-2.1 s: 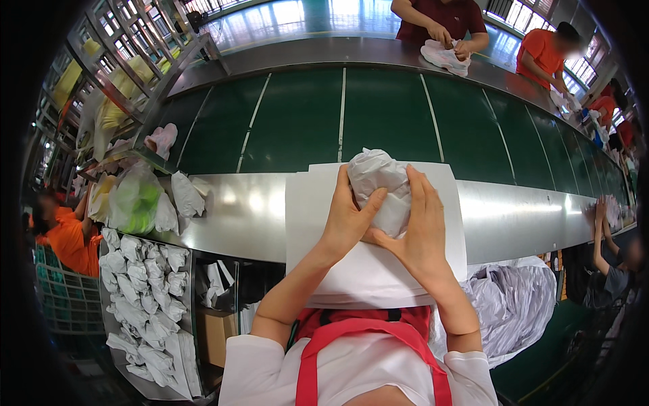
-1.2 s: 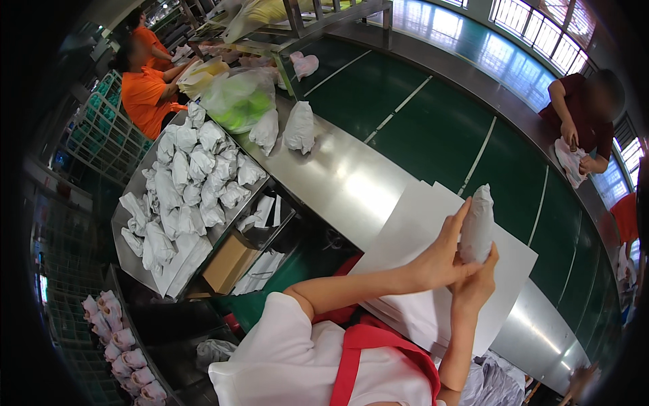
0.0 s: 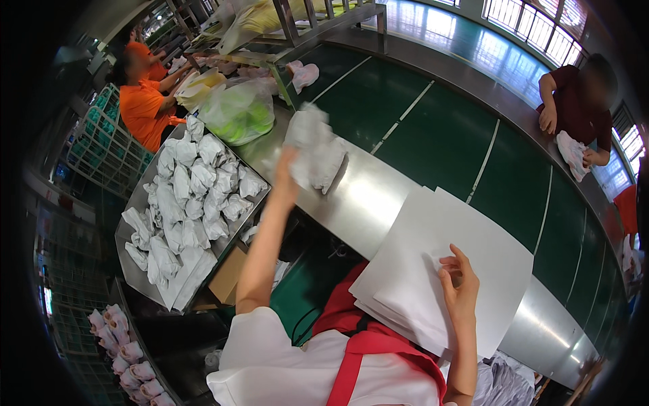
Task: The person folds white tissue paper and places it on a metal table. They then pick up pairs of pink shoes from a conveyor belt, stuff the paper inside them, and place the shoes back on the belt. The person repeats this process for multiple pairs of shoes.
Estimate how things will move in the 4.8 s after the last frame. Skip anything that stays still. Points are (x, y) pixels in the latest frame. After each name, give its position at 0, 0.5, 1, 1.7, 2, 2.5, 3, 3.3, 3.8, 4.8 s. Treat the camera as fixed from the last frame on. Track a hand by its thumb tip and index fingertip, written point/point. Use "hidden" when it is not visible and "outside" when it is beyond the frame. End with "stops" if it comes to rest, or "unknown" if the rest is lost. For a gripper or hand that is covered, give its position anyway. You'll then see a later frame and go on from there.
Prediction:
white tissue paper bundle: (329, 164) (332, 158) (311, 157) (279, 156) stops
white tissue paper bundle: (295, 132) (295, 133) (281, 135) (260, 139) stops
crumpled white tissue paper bundle: (312, 137) (474, 272) (476, 268) (491, 261) (491, 267) (486, 308) (487, 298) (507, 291) (522, 318) (506, 292)
left hand: (293, 155)/(295, 145) (342, 159)/(317, 122) (331, 143)/(315, 115) (471, 282)/(480, 250) (458, 243)/(474, 236) (476, 291)/(488, 259) (479, 239)/(491, 225) (502, 311)/(520, 280) (487, 309)/(510, 305) (480, 307)/(497, 291)
right hand: (441, 274)/(451, 247) (480, 268)/(482, 247) (488, 266)/(495, 244) (488, 276)/(500, 262) (501, 294)/(510, 291) (503, 300)/(513, 285) (508, 295)/(506, 292) (490, 303)/(502, 294) (499, 333)/(518, 320) (475, 321)/(480, 313)

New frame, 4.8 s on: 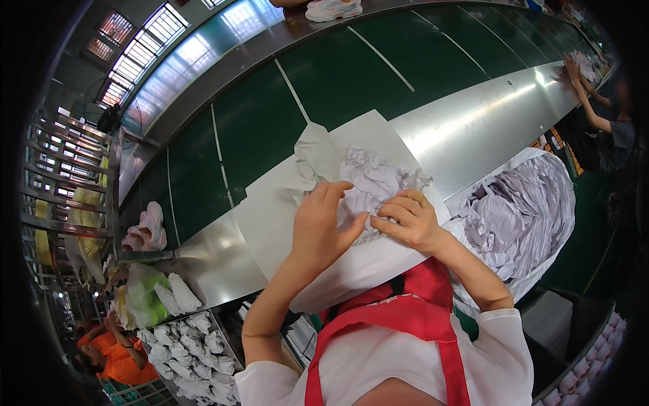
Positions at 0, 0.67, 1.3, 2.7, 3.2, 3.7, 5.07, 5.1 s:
crumpled white tissue paper bundle: (360, 185) (352, 190) (361, 183) (361, 181) (348, 192) (407, 224) (318, 182) (315, 182)
crumpled lilac tissue sheet: hidden hidden hidden (448, 174) (438, 143) (395, 125) (394, 87) (391, 86)
left hand: (363, 219)/(355, 193) (334, 226)/(331, 216) (346, 233)/(357, 211) (309, 204)/(320, 183) (301, 216)/(313, 197) (335, 213)/(351, 198) (274, 202)/(282, 186) (278, 207)/(288, 192)
right hand: (388, 222)/(376, 217) (395, 224)/(383, 215) (393, 222)/(387, 210) (484, 185)/(483, 182) (432, 174)/(439, 158) (418, 116)/(409, 101) (391, 106)/(387, 81) (391, 101)/(389, 79)

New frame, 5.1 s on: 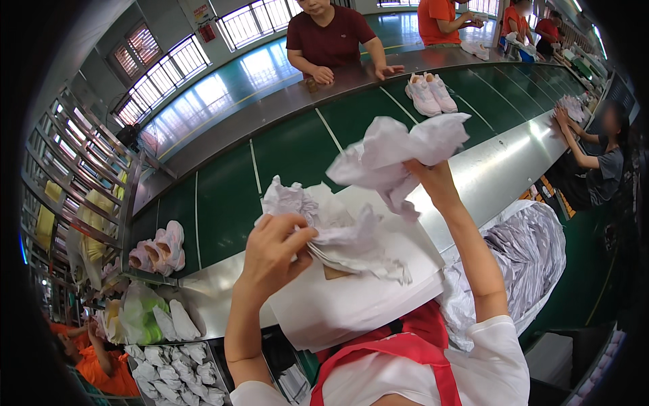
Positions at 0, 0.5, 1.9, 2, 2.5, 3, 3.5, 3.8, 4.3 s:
crumpled white tissue paper bundle: (335, 228) (347, 238) (351, 228) (353, 227) (309, 247) (340, 224) (333, 260) (327, 269) (322, 213)
crumpled lilac tissue sheet: (398, 154) (349, 187) (319, 179) (329, 184) hidden hidden hidden hidden hidden
left hand: (301, 247)/(313, 234) (298, 235)/(307, 219) (314, 227)/(315, 214) (307, 224)/(310, 209) (313, 227)/(279, 173) (353, 256)/(328, 217) (269, 228)/(332, 216) (312, 223)/(331, 214) (328, 228)/(308, 206)
right hand: (397, 167)/(396, 149) (382, 207)/(368, 180) (330, 177)/(323, 172) (338, 167)/(330, 158) (313, 264)/(315, 181) (329, 227)/(329, 190) (344, 294)/(331, 297) (334, 287)/(321, 283) (333, 230)/(333, 177)

